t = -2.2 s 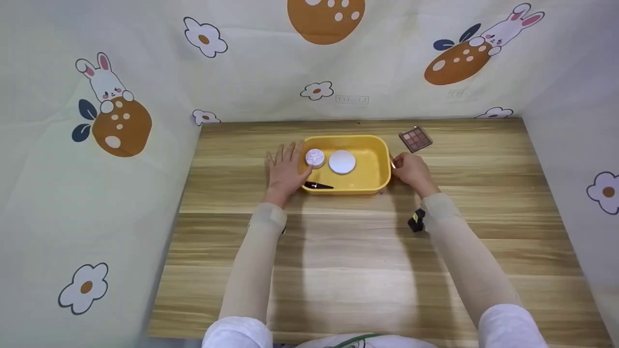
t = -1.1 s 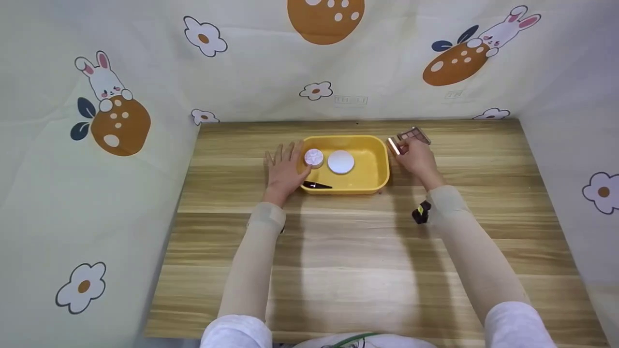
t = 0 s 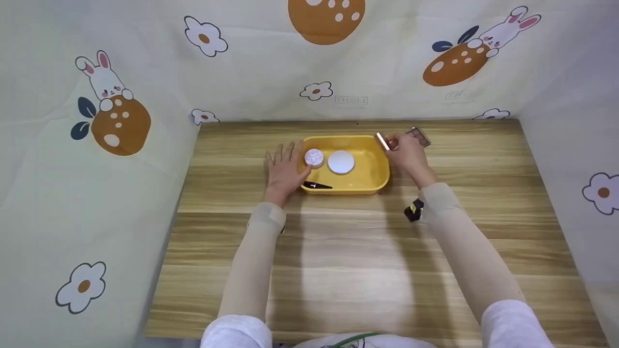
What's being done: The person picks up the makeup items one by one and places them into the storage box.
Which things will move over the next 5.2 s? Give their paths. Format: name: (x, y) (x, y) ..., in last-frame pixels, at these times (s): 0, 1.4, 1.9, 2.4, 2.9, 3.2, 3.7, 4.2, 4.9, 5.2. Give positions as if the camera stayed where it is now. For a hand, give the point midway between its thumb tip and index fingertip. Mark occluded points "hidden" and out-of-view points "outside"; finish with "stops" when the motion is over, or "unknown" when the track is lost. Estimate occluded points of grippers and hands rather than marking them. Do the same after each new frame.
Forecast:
rose gold lipstick tube: (383, 142) (353, 150) (341, 158) (332, 164) (326, 170) (324, 174) (323, 177) (324, 179) stops
right hand: (383, 149) (354, 158) (342, 165) (333, 172) (328, 177) (326, 181) (325, 183) (325, 182) (328, 179) (332, 178)

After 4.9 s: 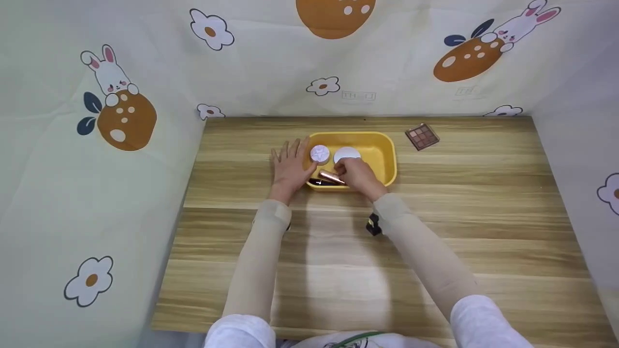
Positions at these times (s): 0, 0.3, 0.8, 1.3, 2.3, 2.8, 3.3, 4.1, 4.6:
right hand: (334, 176) (338, 174) (343, 172) (351, 165) (381, 146) (398, 142) (415, 140) (418, 140) (419, 144)

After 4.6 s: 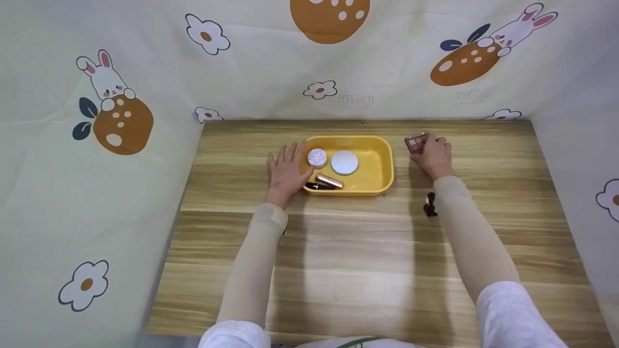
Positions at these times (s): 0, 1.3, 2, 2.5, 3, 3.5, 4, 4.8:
square eyeshadow palette: (418, 144) (417, 146) (415, 138) (406, 138) (393, 143) (385, 151) (377, 160) (370, 164)
right hand: (416, 148) (422, 145) (423, 138) (412, 139) (402, 145) (391, 147) (380, 153) (374, 157)

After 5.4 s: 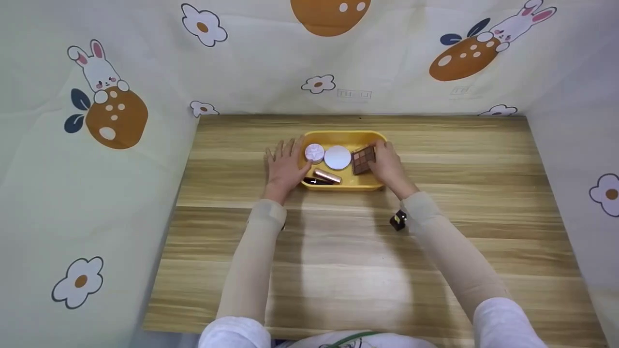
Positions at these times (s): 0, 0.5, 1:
right hand: (368, 156) (364, 163) (360, 173)

